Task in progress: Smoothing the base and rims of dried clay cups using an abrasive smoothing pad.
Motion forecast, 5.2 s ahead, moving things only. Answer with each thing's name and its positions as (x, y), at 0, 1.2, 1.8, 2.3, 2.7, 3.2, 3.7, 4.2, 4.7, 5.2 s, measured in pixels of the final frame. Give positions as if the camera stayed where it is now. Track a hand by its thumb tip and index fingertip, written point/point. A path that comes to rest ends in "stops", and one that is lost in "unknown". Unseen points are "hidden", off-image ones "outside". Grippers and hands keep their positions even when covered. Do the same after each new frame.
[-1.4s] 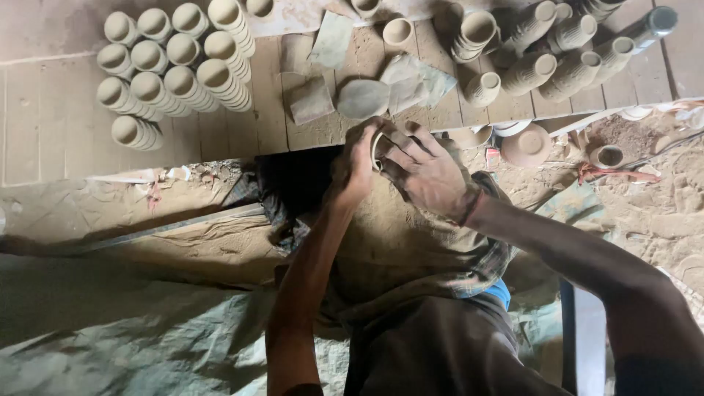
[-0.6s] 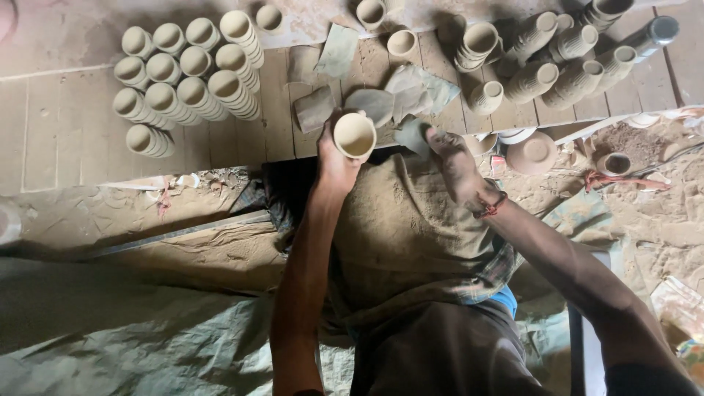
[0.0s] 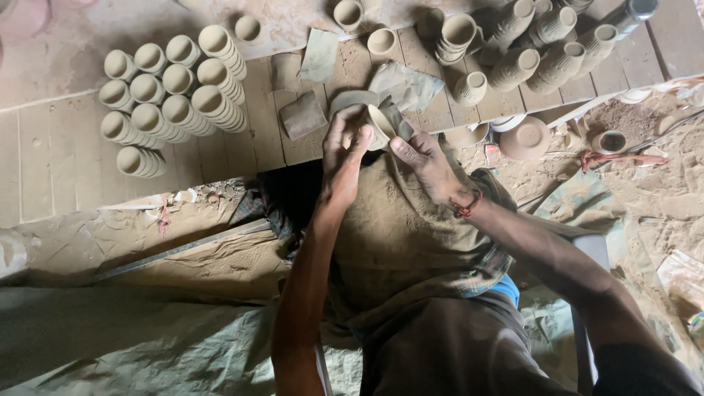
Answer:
small ribbed clay cup: (376, 126) (261, 187) (130, 198) (126, 163) stops
small ribbed clay cup: (381, 43) (381, 43) (381, 43) (381, 43) (381, 43) (403, 53) (426, 121) (413, 143) (328, 138) (339, 139)
small square abrasive sheet: (397, 119) (256, 187) (309, 184) (410, 164) (459, 148) (482, 143) (455, 131) (435, 138) (419, 122) (396, 109)
left hand: (368, 129)/(367, 111) (275, 201)/(259, 191) (146, 196)/(147, 207) (225, 120)/(225, 114) (384, 82)/(389, 66) (387, 59)/(393, 68) (407, 135)/(411, 140) (402, 167)/(397, 158) (306, 152)/(315, 137) (317, 149)/(330, 136)
right hand: (393, 143)/(381, 139) (298, 200)/(258, 190) (329, 193)/(311, 179) (418, 174)/(408, 162) (460, 166)/(444, 150) (488, 155)/(469, 144) (461, 146)/(452, 125) (438, 155)/(432, 128) (431, 110)/(421, 110) (384, 113)/(396, 80)

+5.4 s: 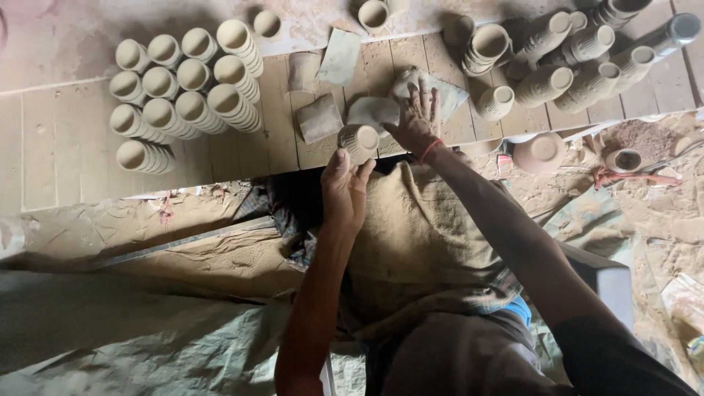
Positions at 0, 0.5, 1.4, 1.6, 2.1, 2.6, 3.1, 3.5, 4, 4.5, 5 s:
small ribbed clay cup: (359, 143) (347, 139) (384, 149) (404, 152) (431, 173) (403, 155) (429, 174) (402, 163) hidden hidden hidden
oval grey abrasive pad: (373, 113) (386, 105) (405, 160) (423, 159) (434, 135) (442, 149) (439, 144) (433, 155) (406, 168) (406, 144) (422, 143)
left hand: (336, 153)/(350, 140) (332, 158)/(345, 143) (388, 171)/(387, 159) (412, 184)/(412, 181) (429, 200)/(424, 192) (383, 169)/(396, 154) (405, 189)/(407, 181) (392, 173)/(404, 178) (382, 166)/(397, 151) (388, 169)/(397, 160) (393, 165)/(406, 155)
right hand: (382, 127)/(398, 94) (399, 119)/(398, 108) (426, 159)/(395, 145) (454, 155)/(411, 128) (469, 131)/(431, 117) (470, 161)/(443, 148) (483, 150)/(434, 127) (426, 200)/(431, 132) (380, 211)/(377, 163) (376, 187)/(373, 137) (398, 164)/(400, 110)

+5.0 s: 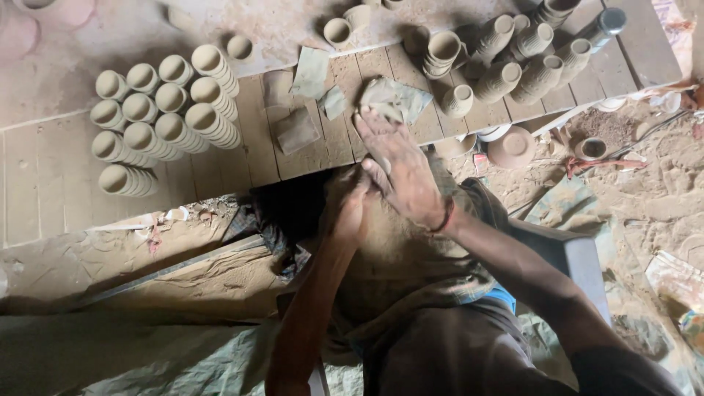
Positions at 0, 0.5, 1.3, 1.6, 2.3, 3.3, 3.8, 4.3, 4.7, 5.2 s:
small ribbed clay cup: hidden hidden (370, 165) (379, 165) (400, 166) (391, 172) (383, 163) (379, 164) (387, 178) (385, 164)
oval grey abrasive pad: (383, 141) (377, 166) (417, 154) (391, 138) (400, 126) (395, 144) (427, 151) (392, 162) (396, 156) (416, 163)
left hand: (362, 166)/(375, 157) (345, 171)/(362, 173) (345, 167)/(361, 156) (365, 179)/(377, 161) (395, 188)/(395, 169) (393, 190)/(390, 178) (374, 184)/(377, 175) (387, 189)/(396, 179) (394, 194)/(396, 175) (380, 186)/(379, 183)
right hand: (362, 161)/(360, 113) (361, 204)/(356, 165) (422, 172)/(414, 127) (370, 169)/(368, 119) (440, 120)/(400, 114) (404, 149)/(380, 130) (443, 161)/(426, 123) (403, 185)/(389, 136) (408, 169)/(383, 138) (442, 168)/(415, 138)

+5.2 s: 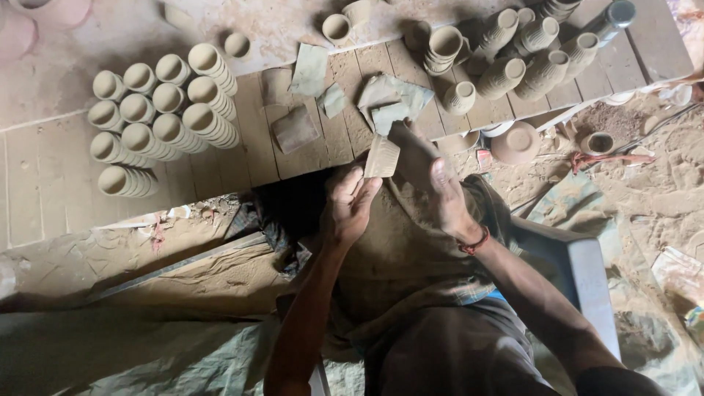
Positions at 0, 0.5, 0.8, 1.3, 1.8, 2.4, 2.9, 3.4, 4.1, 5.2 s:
small ribbed clay cup: (382, 157) (376, 157) (375, 161) (367, 159) (359, 156) (358, 161) (349, 160) (397, 174) (381, 180) (397, 197)
oval grey abrasive pad: (412, 156) (412, 160) (410, 167) (402, 152) (384, 173) (411, 160) (378, 162) (394, 144) (415, 154) (410, 198)
left hand: (377, 180)/(376, 177) (372, 183)/(370, 182) (373, 180)/(376, 165) (405, 193)/(403, 178) (379, 175)/(384, 167) (356, 180)/(362, 168) (363, 174)/(363, 154) (390, 193)/(392, 176) (388, 204)/(363, 169) (399, 214)/(392, 178)
right hand: (439, 162)/(411, 130) (438, 163)/(413, 135) (431, 177)/(396, 143) (402, 176)/(390, 123) (386, 203)/(379, 147) (419, 189)/(404, 136) (379, 197)/(366, 143) (417, 132)/(380, 127) (459, 153)/(420, 137) (406, 152)/(385, 163)

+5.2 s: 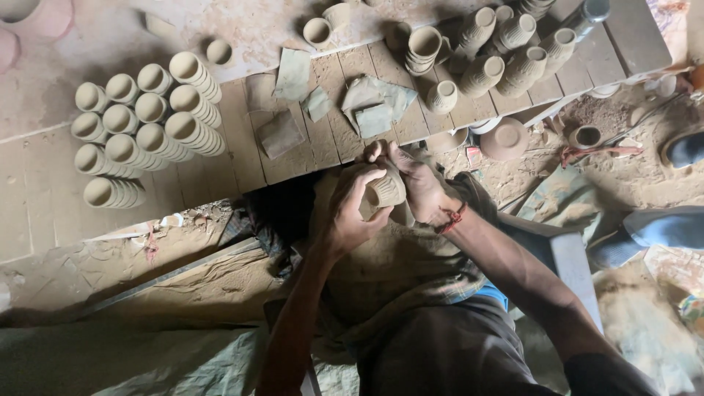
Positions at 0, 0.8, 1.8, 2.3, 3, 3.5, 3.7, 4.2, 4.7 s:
small ribbed clay cup: (386, 188) (378, 178) (373, 173) (378, 175) (398, 194) (395, 198) (393, 200) (390, 204) hidden
oval grey abrasive pad: (399, 189) (395, 197) (401, 179) (411, 178) (416, 197) (397, 207) (396, 204) (409, 202) (397, 213)
left hand: (390, 205)/(380, 169) (386, 197)/(376, 159) (356, 183)/(362, 180) (367, 189)/(368, 190) (409, 188)/(398, 169) (382, 189)/(389, 183) (381, 192)/(388, 184) (392, 191)/(395, 184) (374, 156)/(377, 149)
right hand: (394, 142)/(373, 154) (404, 149)/(383, 154) (418, 134)/(396, 128) (419, 134)/(408, 142) (398, 157)/(388, 157) (395, 174)/(386, 175) (397, 175)/(387, 177) (390, 155)/(380, 170) (400, 191)/(385, 174)

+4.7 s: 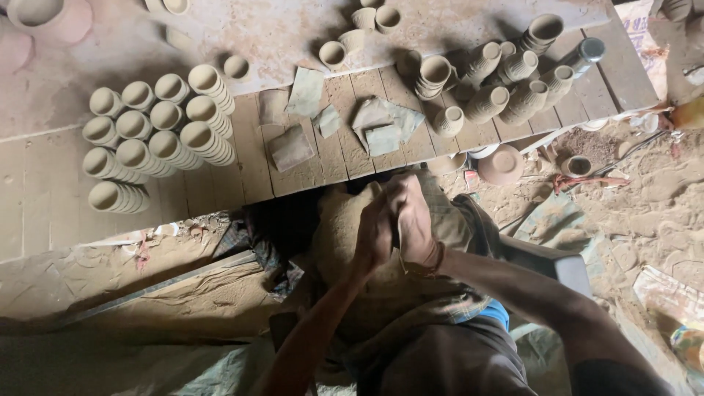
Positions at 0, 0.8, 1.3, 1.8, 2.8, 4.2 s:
small ribbed clay cup: hidden hidden hidden (407, 223) hidden (388, 212)
oval grey abrasive pad: (399, 231) (388, 215) (380, 211) (398, 215) stops
left hand: (379, 176)/(381, 170) (443, 196)/(438, 183) (407, 176)/(386, 194) (404, 204)/(390, 200) (375, 210)/(376, 201) (383, 203)/(387, 196)
right hand: (403, 209)/(388, 194) (379, 205)/(372, 198) (386, 169)/(370, 182) (390, 174)/(374, 186) (396, 178)/(382, 170) (394, 176)/(379, 181)

